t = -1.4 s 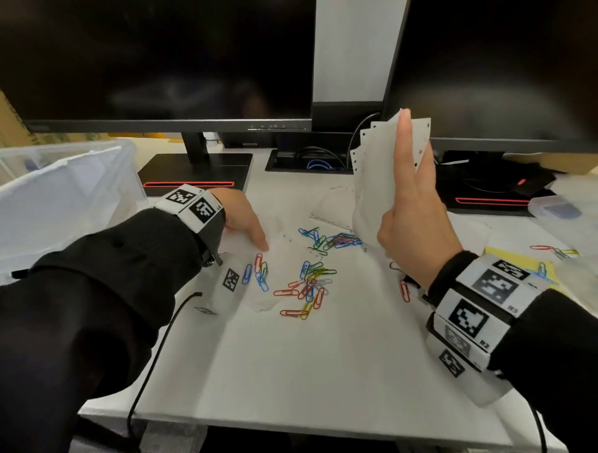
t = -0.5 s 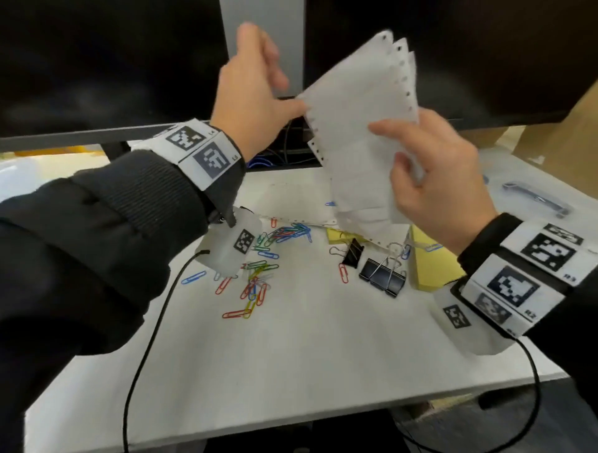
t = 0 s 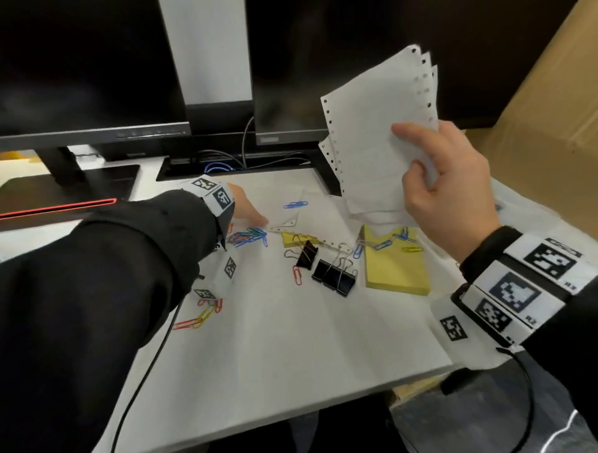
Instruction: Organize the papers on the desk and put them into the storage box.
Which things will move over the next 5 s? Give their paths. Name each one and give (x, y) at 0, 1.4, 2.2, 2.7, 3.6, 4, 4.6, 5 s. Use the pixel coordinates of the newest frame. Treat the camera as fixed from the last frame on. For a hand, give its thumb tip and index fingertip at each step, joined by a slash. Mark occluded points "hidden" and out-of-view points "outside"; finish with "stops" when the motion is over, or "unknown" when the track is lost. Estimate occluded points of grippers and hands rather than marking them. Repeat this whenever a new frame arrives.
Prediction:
stack of perforated white papers: (378, 133) (389, 136) (261, 151) (231, 153) (256, 170) (275, 161) (284, 147) (307, 189)
perforated white paper sheet: (285, 210) (261, 195) hidden hidden hidden hidden hidden hidden
left hand: (268, 219)/(242, 210) (231, 189)/(222, 181) (245, 115)/(245, 111) (228, 150)/(177, 81) (237, 169)/(256, 145) (250, 174)/(269, 145) (253, 162)/(273, 130) (296, 186)/(312, 156)
right hand: (419, 163)/(396, 126) (430, 170)/(408, 131) (337, 180)/(346, 160) (328, 258)/(336, 218) (342, 233)/(332, 225) (330, 247)/(349, 246) (357, 191)/(364, 185) (336, 142)/(334, 145)

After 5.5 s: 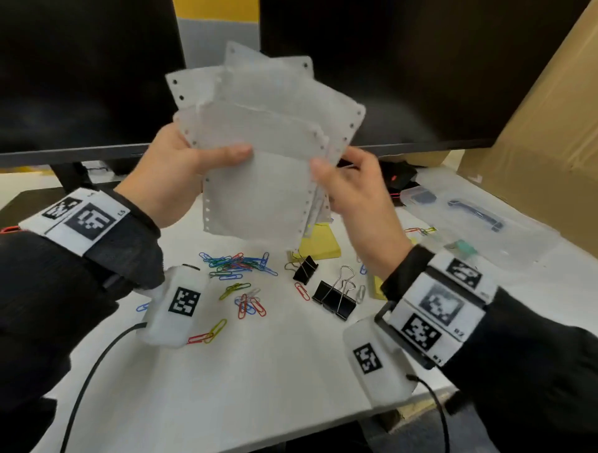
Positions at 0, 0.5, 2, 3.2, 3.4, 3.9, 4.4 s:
stack of perforated white papers: (266, 149) (253, 228) (287, 203) (334, 209) (306, 189) (249, 230) (237, 240)
left hand: (251, 153)/(253, 120) (255, 151)/(246, 151) (279, 187)/(283, 163) (330, 209)/(338, 182) (296, 183)/(295, 148) (233, 165)/(243, 163) (229, 181)/(225, 188)
right hand: (312, 160)/(327, 151) (271, 200)/(276, 155) (485, 276)/(493, 266) (358, 157)/(346, 167) (348, 119)/(342, 117) (263, 230)/(274, 193) (241, 215)/(263, 179)

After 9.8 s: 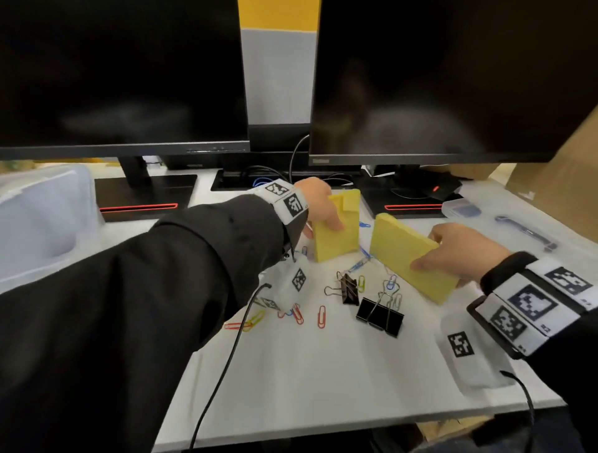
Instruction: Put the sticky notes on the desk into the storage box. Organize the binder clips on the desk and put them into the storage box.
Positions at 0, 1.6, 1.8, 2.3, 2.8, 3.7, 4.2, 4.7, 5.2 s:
yellow sticky note pad with creased corner: (336, 225) hidden hidden hidden outside outside outside outside hidden
yellow sticky note pad: (411, 257) hidden hidden hidden outside stops
large black binder clip: (380, 317) (380, 317) (380, 317) (380, 317) (380, 317) (380, 317) (377, 311) (359, 287) (318, 257)
small black binder clip: (349, 289) (349, 289) (349, 289) (349, 289) (349, 289) (349, 289) (349, 289) (336, 288) hidden

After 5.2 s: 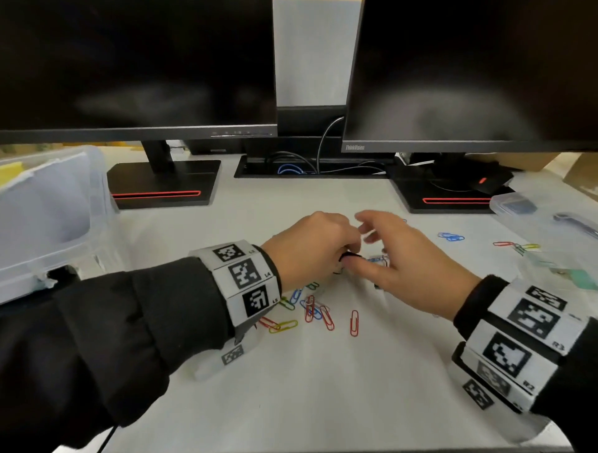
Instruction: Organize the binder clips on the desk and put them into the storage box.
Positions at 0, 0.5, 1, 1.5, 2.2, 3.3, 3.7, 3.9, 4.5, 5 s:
large black binder clip: (351, 257) (367, 265) (353, 230) (345, 229) (368, 242) (362, 205) (369, 220) (364, 220) (373, 234) (361, 248)
left hand: (346, 241)/(360, 246) (360, 234)/(366, 240) (347, 203)/(357, 205) (369, 238)/(357, 228) (328, 238)/(342, 225) (337, 207)/(347, 220) (349, 212)/(358, 230) (339, 208)/(345, 225) (327, 183)/(325, 168) (374, 277)/(390, 212)
right hand: (340, 255)/(344, 213) (352, 278)/(341, 251) (349, 244)/(339, 216) (343, 249)/(350, 242) (389, 223)/(387, 229) (375, 193)/(369, 207) (374, 198)/(345, 185) (366, 202)/(344, 188) (368, 210)/(368, 225) (353, 234)/(327, 231)

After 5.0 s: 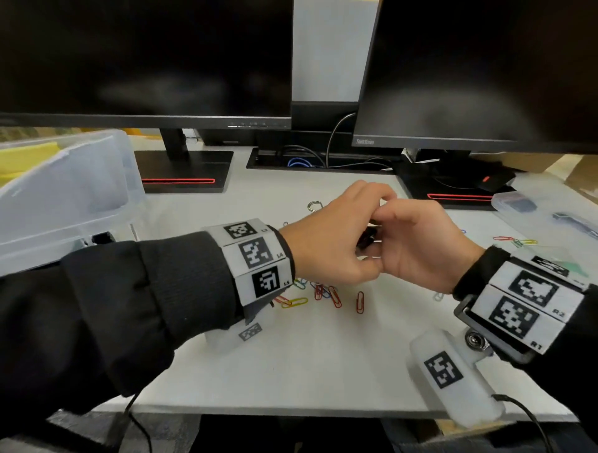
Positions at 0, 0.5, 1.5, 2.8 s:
large black binder clip: (367, 239) (343, 226) (278, 209) hidden
left hand: (382, 258)/(398, 200) (359, 237)/(378, 161) (269, 181)/(264, 193) unknown
right hand: (364, 218)/(340, 213) (332, 189)/(301, 195) (274, 194)/(261, 185) unknown

